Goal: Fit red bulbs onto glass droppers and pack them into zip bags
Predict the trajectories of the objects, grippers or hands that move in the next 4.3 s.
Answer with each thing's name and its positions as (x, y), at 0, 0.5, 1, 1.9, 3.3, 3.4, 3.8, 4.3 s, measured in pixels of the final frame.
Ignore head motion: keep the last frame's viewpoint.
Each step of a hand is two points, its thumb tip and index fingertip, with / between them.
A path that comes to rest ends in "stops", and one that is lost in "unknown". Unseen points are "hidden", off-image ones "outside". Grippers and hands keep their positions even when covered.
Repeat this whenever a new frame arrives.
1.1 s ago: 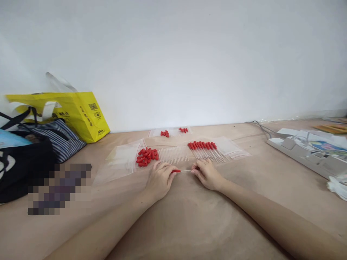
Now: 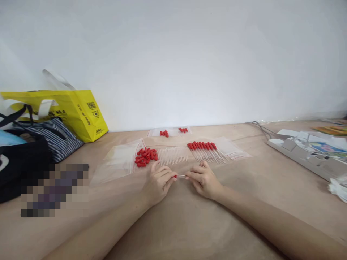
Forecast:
red rubber bulb: (175, 177) (174, 179) (170, 177) (182, 153) (187, 148) stops
glass dropper tube: (182, 177) (181, 178) (180, 177) (190, 159) hidden hidden (191, 156) (191, 156)
left hand: (176, 176)/(178, 178) (178, 179)/(177, 181) (176, 180)/(175, 173) (165, 169)/(162, 157) (158, 157)/(155, 157) (158, 157)/(154, 158) (157, 156)/(155, 159) (158, 181)/(160, 181)
right hand: (188, 177)/(184, 178) (186, 179)/(182, 182) (184, 178)/(180, 178) (191, 162)/(189, 161) (187, 151)/(189, 155) (188, 153)/(190, 158) (195, 177)/(199, 179) (195, 179)/(199, 179)

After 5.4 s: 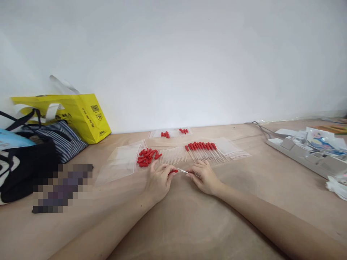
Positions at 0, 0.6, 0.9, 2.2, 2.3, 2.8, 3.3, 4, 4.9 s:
red rubber bulb: (173, 170) (174, 170) (174, 173) (176, 178) (176, 178) (175, 176) (184, 147) stops
glass dropper tube: (183, 171) (182, 174) (181, 174) (182, 178) (182, 178) (182, 177) (190, 153) hidden hidden
left hand: (174, 172)/(176, 172) (173, 171)/(178, 170) (174, 173)/(178, 174) (177, 178)/(179, 178) (178, 178)/(179, 180) (177, 177)/(178, 179) (169, 173)/(169, 163) (161, 168)/(160, 169) (158, 156)/(157, 156)
right hand: (187, 175)/(186, 175) (186, 178)/(186, 179) (187, 177)/(185, 177) (185, 179)/(184, 179) (186, 179)/(184, 180) (185, 178)/(183, 179) (192, 155)/(191, 154) (189, 151)/(191, 153) (188, 156)/(190, 158)

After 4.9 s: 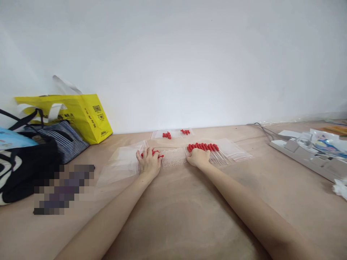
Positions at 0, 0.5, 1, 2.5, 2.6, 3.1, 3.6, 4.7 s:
red rubber bulb: hidden (172, 180) (175, 178) (175, 178) (176, 178) (176, 180) (174, 178) (187, 148)
glass dropper tube: hidden (190, 162) (189, 178) (183, 177) (182, 177) (182, 180) (182, 177) hidden
left hand: (160, 157)/(160, 157) (172, 179)/(172, 180) (173, 182)/(177, 176) (176, 176)/(179, 178) (177, 177)/(179, 179) (179, 179)/(180, 181) (178, 179)/(178, 174) (157, 164)/(152, 160)
right hand: (190, 157)/(192, 159) (191, 162)/(193, 165) (196, 181)/(196, 175) (188, 178)/(187, 181) (189, 177)/(187, 180) (185, 178)/(183, 182) (184, 178)/(184, 179) (189, 154)/(189, 154)

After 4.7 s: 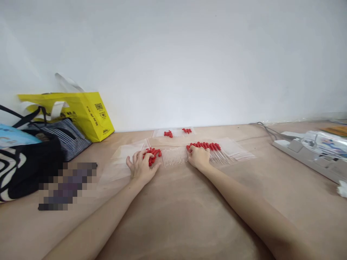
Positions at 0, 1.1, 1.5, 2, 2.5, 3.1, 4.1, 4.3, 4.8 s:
red rubber bulb: hidden hidden (179, 181) (178, 181) (175, 174) (176, 176) (174, 176) (175, 176) (177, 180)
glass dropper tube: hidden hidden (192, 174) (188, 177) (184, 174) (182, 176) (182, 175) (184, 174) (183, 179)
left hand: (158, 163)/(153, 158) (159, 157)/(158, 157) (181, 183)/(179, 179) (177, 180)/(180, 180) (176, 175)/(178, 176) (176, 175)/(179, 176) (180, 179)/(178, 166) (178, 177)/(179, 171) (181, 179)/(180, 182)
right hand: (191, 152)/(191, 153) (190, 154)/(192, 157) (202, 176)/(204, 177) (192, 177)/(195, 175) (189, 174)/(190, 175) (188, 178)/(186, 178) (185, 176)/(184, 176) (187, 177)/(184, 174) (186, 179)/(183, 181)

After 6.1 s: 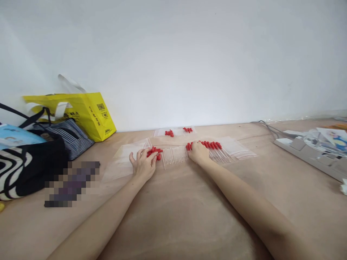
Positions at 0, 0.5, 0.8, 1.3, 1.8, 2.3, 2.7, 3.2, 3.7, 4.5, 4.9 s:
red rubber bulb: hidden hidden (169, 170) (174, 178) (177, 177) (179, 174) (178, 171) (178, 175) (178, 175) (175, 173) (182, 154)
glass dropper tube: hidden hidden hidden (190, 171) (187, 174) (187, 172) (185, 172) (184, 175) (183, 175) (184, 173) (191, 160)
left hand: (155, 157)/(158, 154) (156, 155)/(158, 156) (171, 168)/(170, 168) (176, 179)/(176, 175) (178, 179)/(180, 175) (178, 174)/(182, 172) (177, 172)/(180, 172) (179, 174)/(180, 177) (180, 175)/(181, 179) (178, 172)/(178, 174) (172, 169)/(170, 157)
right hand: (191, 150)/(193, 148) (188, 154)/(188, 151) (186, 153)/(187, 151) (200, 172)/(202, 172) (190, 176)/(193, 172) (189, 172)/(191, 174) (189, 173)/(188, 175) (188, 175)/(186, 178) (186, 176)/(183, 177) (188, 175)/(188, 176) (193, 163)/(193, 166)

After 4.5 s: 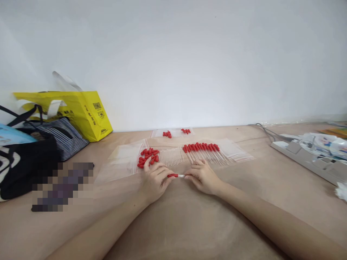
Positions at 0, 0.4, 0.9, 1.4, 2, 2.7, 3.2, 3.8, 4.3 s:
red rubber bulb: (172, 176) (180, 157) (185, 149) stops
glass dropper tube: (182, 176) (189, 163) (190, 157) hidden hidden (189, 158) stops
red rubber bulb: hidden hidden hidden hidden (161, 158) (174, 187) (175, 173) (174, 176) (176, 179)
glass dropper tube: hidden hidden hidden hidden hidden (188, 178) (185, 170) (182, 176) (182, 179)
left hand: (175, 175)/(175, 177) (169, 171)/(168, 159) (151, 163)/(151, 159) (157, 160)/(155, 160) (159, 162)/(160, 161) (174, 188)/(179, 182) (174, 174)/(178, 173) (175, 175)/(177, 177) (177, 179)/(178, 181)
right hand: (186, 177)/(185, 179) (191, 165)/(191, 169) (193, 152)/(194, 152) (185, 155)/(186, 154) (189, 160)/(189, 161) (194, 179)/(196, 176) (191, 171)/(189, 173) (188, 178)/(183, 179) (188, 179)/(182, 181)

